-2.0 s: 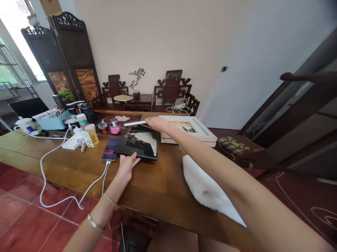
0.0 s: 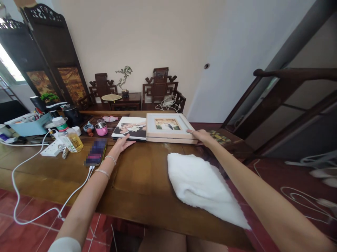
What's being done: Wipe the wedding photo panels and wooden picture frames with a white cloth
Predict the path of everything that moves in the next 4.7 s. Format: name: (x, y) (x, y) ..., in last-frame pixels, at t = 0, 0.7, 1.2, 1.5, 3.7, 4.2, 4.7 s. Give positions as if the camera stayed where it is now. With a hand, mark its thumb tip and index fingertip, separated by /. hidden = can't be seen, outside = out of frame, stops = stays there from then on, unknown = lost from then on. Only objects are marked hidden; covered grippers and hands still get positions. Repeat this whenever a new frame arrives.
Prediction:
wooden picture frame with golden wedding photo: (168, 125) (169, 122) (176, 117) (159, 138) (139, 175) (149, 172) (158, 169)
white cloth: (200, 185) (200, 185) (200, 185) (200, 185) (206, 173) (236, 138) (188, 156)
left hand: (130, 134)/(130, 137) (155, 126)/(152, 126) (164, 123)/(161, 122) (140, 147)/(137, 142) (117, 187)/(114, 179) unknown
right hand: (188, 130)/(193, 133) (191, 128)/(194, 130) (213, 122)/(210, 122) (222, 161)/(224, 162) (228, 161)/(230, 155) (248, 152)/(243, 135) (206, 178)/(183, 163)

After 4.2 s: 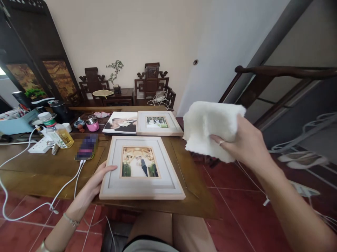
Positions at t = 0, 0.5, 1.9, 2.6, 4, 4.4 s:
wooden picture frame with golden wedding photo: (136, 162) (145, 159) stops
white cloth: (211, 129) (173, 147) (167, 138) (168, 149) (173, 185) (168, 137)
right hand: (212, 137)/(209, 123) (183, 163)/(165, 152) (168, 151)/(156, 145) (169, 161)/(155, 153) (179, 213)/(151, 199) (165, 149)/(155, 141)

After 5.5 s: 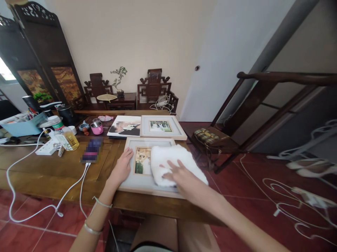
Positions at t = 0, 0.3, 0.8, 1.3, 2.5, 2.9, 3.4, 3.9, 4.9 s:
white cloth: (175, 166) (177, 169) (174, 159) (173, 152) (168, 140) (172, 183) (167, 140) (168, 169) (167, 164)
right hand: (183, 184)/(161, 178) (183, 189)/(162, 176) (178, 177)/(160, 170) (175, 166)/(159, 157) (168, 154)/(156, 148) (181, 203)/(154, 195) (166, 154)/(154, 148) (179, 188)/(154, 181) (176, 179)/(153, 172)

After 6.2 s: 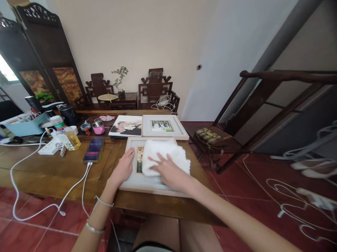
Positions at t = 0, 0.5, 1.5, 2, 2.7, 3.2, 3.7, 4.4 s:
white cloth: (164, 157) (162, 153) (186, 162) (144, 140) (188, 157) (181, 144) (187, 173) (177, 154)
right hand: (167, 168)/(149, 163) (162, 167)/(146, 160) (196, 178)/(172, 174) (145, 149)/(135, 147) (190, 166)/(173, 168) (184, 155)/(167, 148) (194, 185)/(171, 184) (177, 170)/(162, 164)

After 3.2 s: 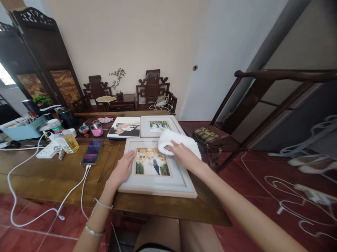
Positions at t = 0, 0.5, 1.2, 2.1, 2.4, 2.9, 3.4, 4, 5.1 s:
white cloth: (178, 144) (184, 173) (174, 155) (170, 160) (174, 177) (168, 142) (160, 174) (164, 159) (177, 159)
right hand: (182, 155)/(165, 149) (191, 185)/(169, 184) (175, 170)/(160, 165) (172, 176)/(155, 171) (179, 197)/(156, 189) (167, 155)/(155, 150) (165, 192)/(146, 188) (170, 174)/(150, 172) (189, 176)/(168, 166)

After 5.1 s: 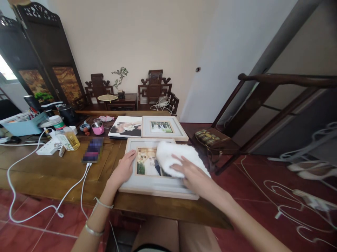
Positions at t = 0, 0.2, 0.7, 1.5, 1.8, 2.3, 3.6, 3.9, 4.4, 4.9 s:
white cloth: (180, 160) (177, 133) (185, 178) (175, 177) (167, 172) (164, 160) (176, 169) (180, 151) (154, 143) (184, 129)
right hand: (192, 177)/(170, 167) (188, 149)/(174, 142) (196, 194)/(170, 188) (181, 199)/(157, 189) (175, 190)/(152, 181) (167, 179)/(148, 172) (183, 185)/(163, 186) (189, 159)/(168, 153) (161, 154)/(146, 152) (188, 144)/(172, 139)

